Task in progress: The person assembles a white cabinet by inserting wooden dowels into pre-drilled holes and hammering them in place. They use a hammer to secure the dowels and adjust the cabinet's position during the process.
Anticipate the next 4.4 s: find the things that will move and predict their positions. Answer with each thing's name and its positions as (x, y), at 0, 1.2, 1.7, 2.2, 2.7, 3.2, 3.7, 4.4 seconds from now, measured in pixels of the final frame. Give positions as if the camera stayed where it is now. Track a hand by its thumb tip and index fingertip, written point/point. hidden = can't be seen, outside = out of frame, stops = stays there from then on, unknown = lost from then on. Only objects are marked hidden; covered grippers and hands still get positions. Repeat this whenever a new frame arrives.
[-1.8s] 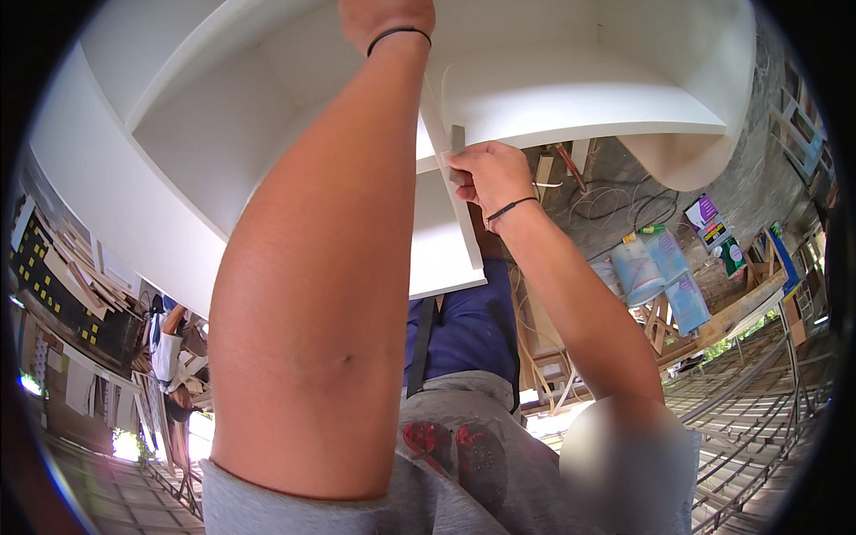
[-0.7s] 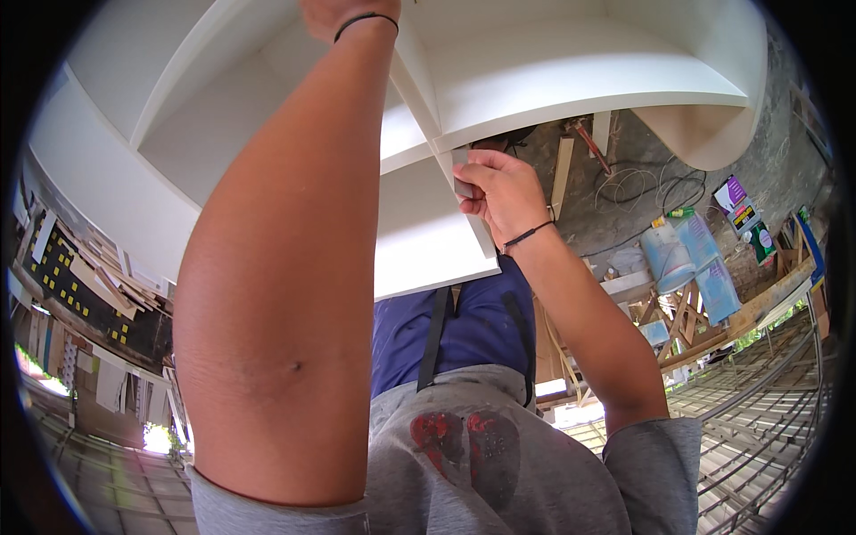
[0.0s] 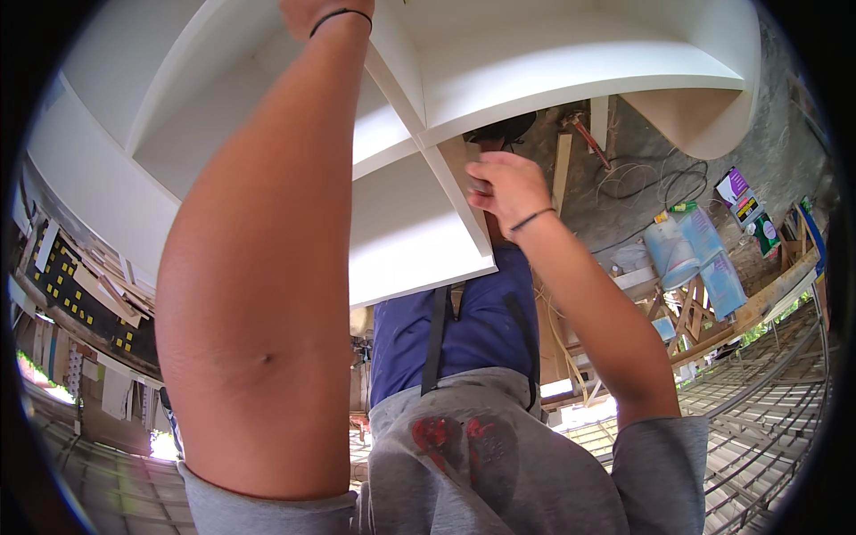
flat gray metal blade: (475, 171) (536, 214) (528, 224) (548, 230) (538, 245) (462, 182) (461, 166) (438, 150)
red-handled claw hammer: (591, 142) (591, 142) (579, 126) (583, 127) (600, 176) (591, 131) (487, 108) (473, 80)
left hand: outside (534, 209)/(536, 204) (528, 216)/(530, 208) (552, 231)/(547, 215) (542, 252)/(535, 245) (477, 184)/(466, 179) (473, 171)/(463, 169) (453, 166)/(446, 167)
right hand: (472, 166)/(476, 160) (542, 218)/(534, 213) (579, 135)/(585, 130) (584, 133)/(587, 131) (592, 182)/(599, 178) (551, 170)/(562, 153) (469, 141)/(477, 117) (454, 105)/(459, 85)

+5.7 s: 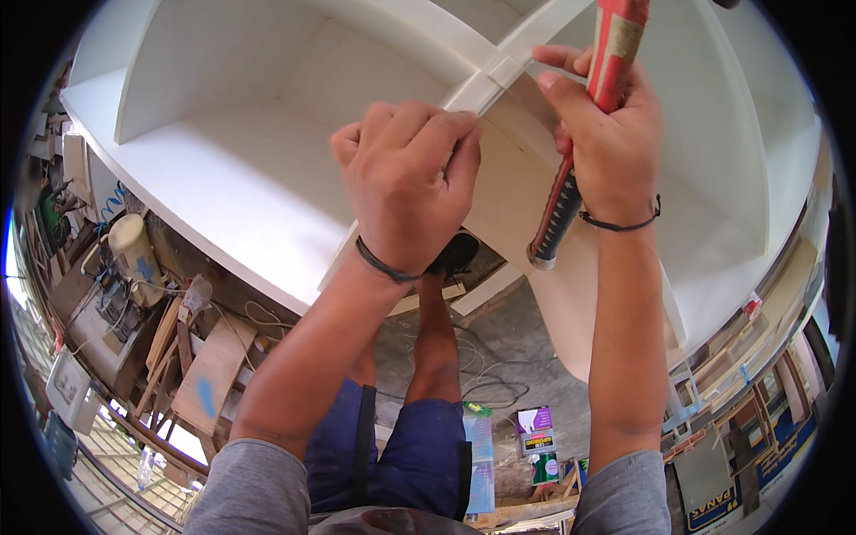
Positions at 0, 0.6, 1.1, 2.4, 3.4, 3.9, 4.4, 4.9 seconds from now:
red-handled claw hammer: (605, 91) (613, 81) (621, 81) (642, 115) (634, 189) (647, 238) (655, 250) (652, 256)
right hand: (549, 75)/(574, 69) (557, 82)/(584, 71) (564, 85)/(591, 77) (581, 111)/(609, 106) (588, 220)/(602, 188) (612, 279)/(622, 218) (619, 295)/(629, 232) (618, 297)/(629, 233)

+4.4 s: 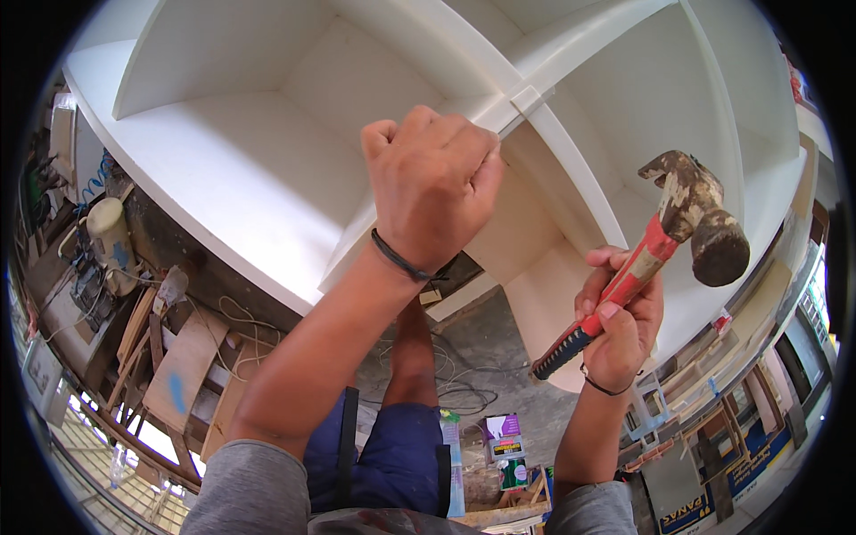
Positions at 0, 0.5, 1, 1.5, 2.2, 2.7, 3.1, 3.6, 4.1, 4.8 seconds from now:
flat gray metal blade: (511, 126) (509, 129) (495, 129) (489, 133) (495, 133) (508, 129) stops
red-handled claw hammer: (639, 267) (636, 273) (637, 252) (634, 260) (647, 268) (656, 268) (649, 264) (649, 258) (612, 224) (630, 234)
right hand: (606, 305)/(617, 251) (605, 307)/(618, 251) (602, 292)/(627, 248) (601, 293)/(628, 251) (610, 302)/(637, 257) (617, 304)/(651, 259) (611, 304)/(649, 256) (611, 295)/(650, 252) (592, 259)/(622, 208) (604, 260)/(635, 214)

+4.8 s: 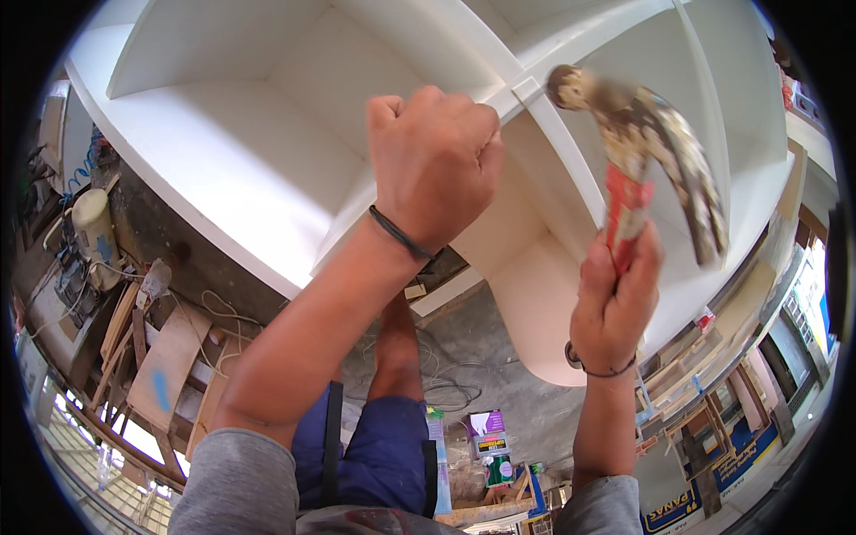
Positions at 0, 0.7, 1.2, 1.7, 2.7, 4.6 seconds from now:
red-handled claw hammer: (625, 221) (640, 223) (631, 209) (615, 211) (635, 200) (636, 202)
right hand: (599, 246)/(630, 202) (607, 254)/(639, 212) (603, 243)/(633, 201) (592, 243)/(622, 199) (609, 233)/(641, 187) (618, 229)/(641, 187)

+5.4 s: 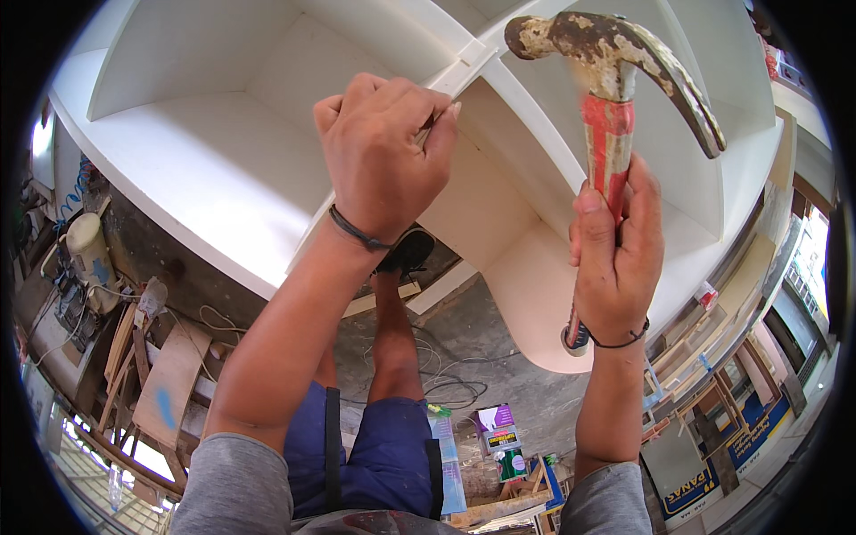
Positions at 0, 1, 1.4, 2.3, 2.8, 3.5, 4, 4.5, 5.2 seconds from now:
flat gray metal blade: (460, 92) (465, 84) (469, 81) stops
red-handled claw hammer: (607, 160) (600, 151) (603, 149) (587, 150) (602, 150) (581, 154) (609, 162) (592, 162) (577, 155)
left hand: (446, 111)/(443, 115) (446, 112)/(449, 102) (445, 111)/(459, 95) (444, 113)/(461, 101) (447, 109)/(462, 94) (448, 112)/(462, 100) (445, 112)/(461, 100) (446, 108)/(462, 96) (444, 114)/(460, 105)
right hand: (590, 193)/(610, 147) (591, 184)/(607, 134) (588, 185)/(605, 139) (579, 187)/(593, 135) (593, 187)/(607, 139) (576, 199)/(594, 142) (584, 197)/(604, 140) (576, 198)/(594, 141) (574, 191)/(592, 140)

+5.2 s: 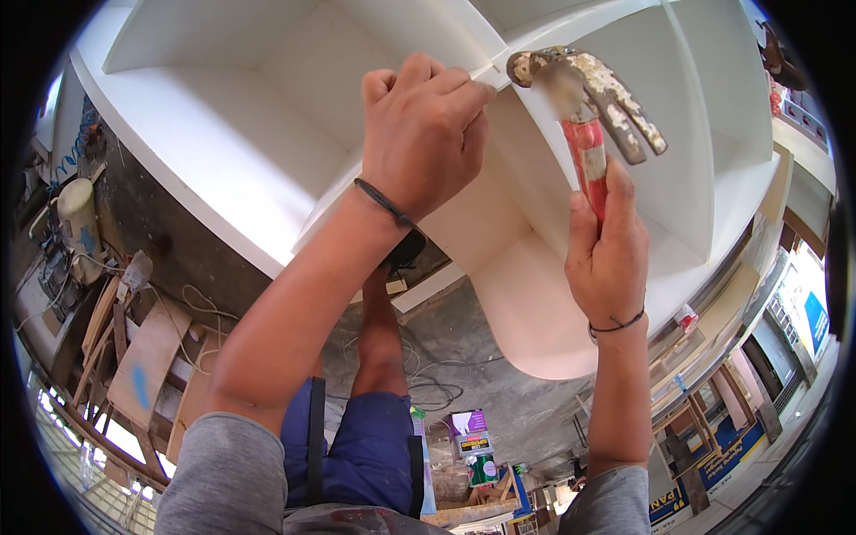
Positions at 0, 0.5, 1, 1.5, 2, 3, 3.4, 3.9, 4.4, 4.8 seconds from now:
flat gray metal blade: (500, 87) (501, 84) (401, 64) outside outside outside outside outside outside hidden
red-handled claw hammer: (590, 166) (617, 192) (594, 278) (428, 237) (409, 232) (433, 238) stops
left hand: (468, 114)/(485, 107) (472, 107)/(485, 98) (407, 109)/(395, 107) outside outside outside outside stops
right hand: (582, 199)/(603, 154) (596, 220)/(624, 173) (572, 311)/(596, 274) (420, 260)/(431, 230) (394, 255)/(399, 241) (500, 106)/(521, 86) (502, 109)/(523, 88) (503, 106)/(522, 88) (518, 92)/(521, 95) (517, 94)/(524, 94)

